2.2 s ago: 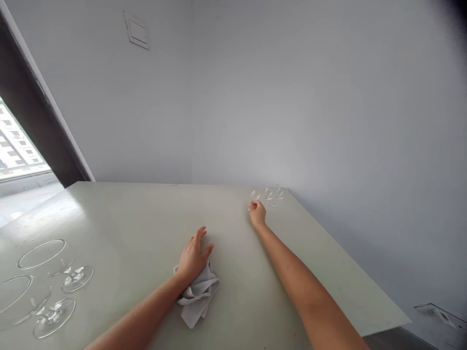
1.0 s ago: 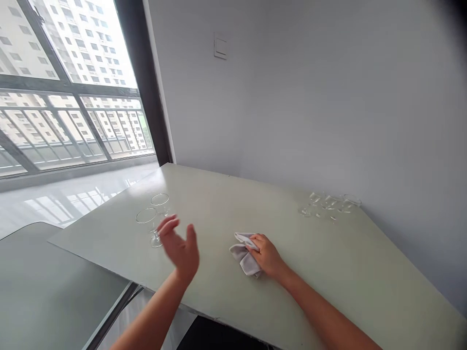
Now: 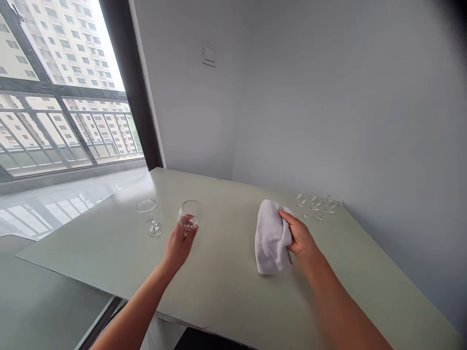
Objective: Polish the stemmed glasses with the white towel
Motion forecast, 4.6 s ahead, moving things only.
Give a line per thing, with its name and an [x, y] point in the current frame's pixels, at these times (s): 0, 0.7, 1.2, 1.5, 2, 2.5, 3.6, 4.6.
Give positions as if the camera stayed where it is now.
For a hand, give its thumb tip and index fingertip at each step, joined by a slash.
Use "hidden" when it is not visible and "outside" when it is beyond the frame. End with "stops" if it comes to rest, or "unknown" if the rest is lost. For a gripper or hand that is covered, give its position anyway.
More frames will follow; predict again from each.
white towel: [271, 238] [243, 217] [247, 219] [252, 222] [261, 225] [261, 230] [288, 198] [245, 217]
clear stemmed glass: [189, 218] [232, 218] [235, 220] [242, 224] [246, 233] [245, 239] [244, 219] [243, 213]
left hand: [196, 226]/[193, 219] [239, 223]/[232, 205] [239, 225]/[238, 209] [243, 228]/[242, 224] [245, 229]/[245, 242] [244, 230]/[248, 253] [241, 221]/[238, 231] [239, 222]/[239, 209]
right hand: [279, 211]/[277, 214] [243, 225]/[236, 220] [246, 219]/[240, 221] [249, 223]/[244, 225] [264, 234]/[261, 237] [268, 238]/[264, 242] [286, 210]/[275, 202] [245, 223]/[234, 222]

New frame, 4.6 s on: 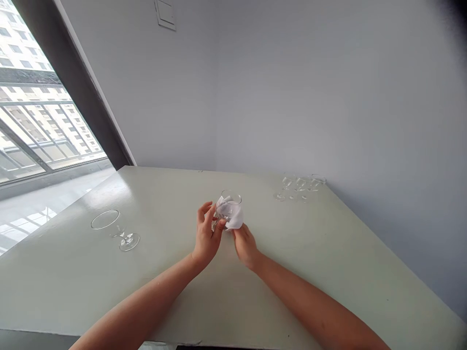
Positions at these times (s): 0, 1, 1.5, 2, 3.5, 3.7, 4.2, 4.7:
white towel: [231, 213] [231, 217] [234, 216] [232, 227] [217, 253] [217, 253] [219, 244] [226, 242]
clear stemmed glass: [227, 209] [213, 214] [208, 205] [213, 207] [272, 187] [273, 186] [269, 186] [269, 186]
left hand: [223, 220]/[222, 206] [220, 212]/[212, 204] [214, 207]/[210, 200] [212, 207]/[216, 205] [231, 227]/[232, 216] [231, 226]/[232, 216] [215, 214]/[214, 208] [166, 238]/[148, 237]
right hand: [230, 221]/[218, 221] [227, 226]/[229, 229] [240, 209]/[237, 213] [231, 231]/[231, 229] [267, 194]/[266, 200] [266, 192]/[265, 197] [235, 218]/[232, 219] [211, 240]/[216, 236]

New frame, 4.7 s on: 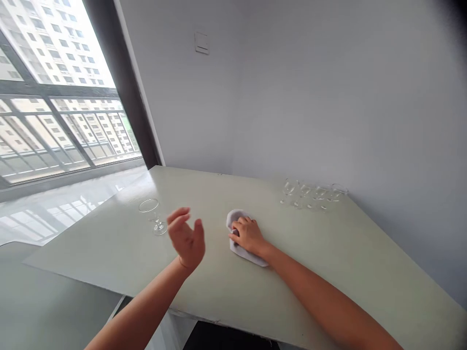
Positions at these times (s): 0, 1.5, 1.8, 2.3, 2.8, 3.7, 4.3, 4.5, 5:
white towel: [243, 240] [249, 214] [250, 217] [251, 217] [256, 232] [268, 243] [266, 245] [261, 248] [274, 223]
clear stemmed glass: [153, 215] [237, 213] [238, 217] [240, 217] [243, 232] [260, 231] [255, 234] [253, 237] [246, 236]
left hand: [200, 222]/[188, 219] [243, 217]/[236, 199] [248, 223]/[243, 205] [245, 220]/[246, 206] [249, 241]/[248, 240] [259, 239]/[263, 226] [249, 242]/[254, 228] [248, 242]/[252, 232] [245, 239]/[249, 243]
right hand: [230, 235]/[234, 232] [251, 219]/[244, 210] [249, 220]/[243, 217] [248, 223]/[244, 223] [259, 246]/[253, 244] [272, 233]/[266, 238] [270, 235]/[262, 241] [266, 243]/[258, 248] [288, 237]/[271, 232]

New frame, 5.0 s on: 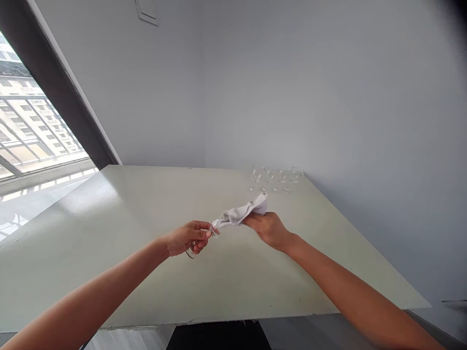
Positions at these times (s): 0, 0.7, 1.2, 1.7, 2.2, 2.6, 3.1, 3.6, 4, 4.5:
white towel: [241, 212] [222, 222] [227, 193] [224, 217] [228, 213] [219, 222] [232, 211] [219, 232] stops
clear stemmed glass: [212, 230] [220, 229] [221, 195] [222, 199] [213, 200] [213, 204] [217, 200] [212, 193] [242, 187] [244, 180]
left hand: [212, 234]/[217, 236] [212, 236]/[212, 238] [218, 206]/[222, 193] [225, 206]/[223, 197] [217, 197]/[220, 199] [218, 201]/[218, 206] [224, 200]/[214, 189] [224, 201]/[210, 186] [230, 214]/[221, 195] [221, 211]/[222, 207]
right hand: [254, 223]/[238, 221] [231, 215]/[225, 226] [231, 201]/[226, 199] [228, 210]/[224, 212] [232, 211]/[229, 215] [225, 227]/[216, 228] [233, 210]/[229, 210] [234, 212]/[231, 205] [236, 199]/[235, 198] [240, 184]/[240, 184]

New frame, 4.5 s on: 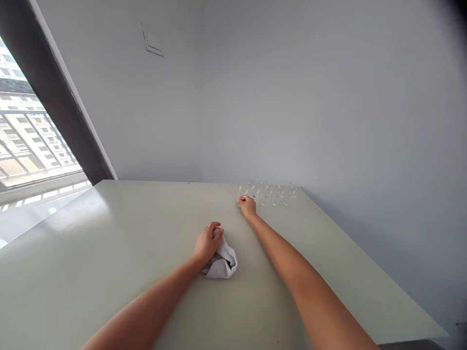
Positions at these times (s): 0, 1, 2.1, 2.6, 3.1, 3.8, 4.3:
white towel: [222, 261] [222, 261] [150, 203] [30, 256] [99, 270] [209, 290] [231, 292]
left hand: [221, 230]/[222, 226] [183, 200]/[184, 191] [166, 207]/[162, 200] [69, 246]/[53, 241] [127, 266]/[121, 248] [217, 288]/[216, 254] [196, 230]/[188, 215]
right hand: [239, 200]/[239, 200] [222, 312]/[212, 288] [238, 265]/[233, 272] [233, 270]/[229, 276] [239, 269]/[233, 271] outside [211, 309]/[213, 262]

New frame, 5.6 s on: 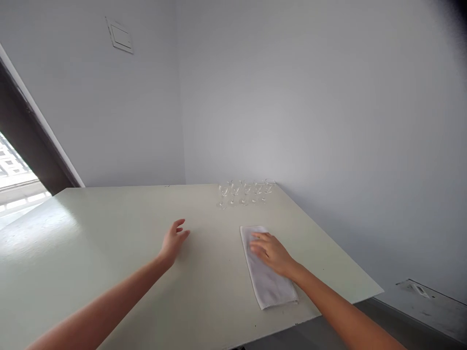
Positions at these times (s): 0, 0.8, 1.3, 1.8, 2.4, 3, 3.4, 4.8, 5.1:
white towel: [267, 267] [257, 264] stops
clear stemmed glass: [233, 193] [231, 193] [214, 204] [190, 209] [108, 214] [99, 213] [96, 216] stops
clear stemmed glass: [222, 194] [190, 187] [115, 200] stops
clear stemmed glass: [243, 193] [243, 193] [243, 193] [243, 193] [243, 193] [247, 195] hidden [84, 234] [87, 232]
left hand: [187, 229]/[184, 222] [197, 194]/[196, 192] [126, 204]/[124, 203] [176, 222]/[173, 217] [127, 217]/[124, 217] [109, 218]/[102, 214] [127, 233]/[121, 224] [102, 236]/[97, 233] [86, 247]/[74, 245]
right hand: [253, 248]/[247, 245] [226, 200]/[225, 197] [207, 214]/[208, 211] [188, 222]/[187, 219] [203, 228]/[201, 232] [242, 201]/[245, 200] unknown

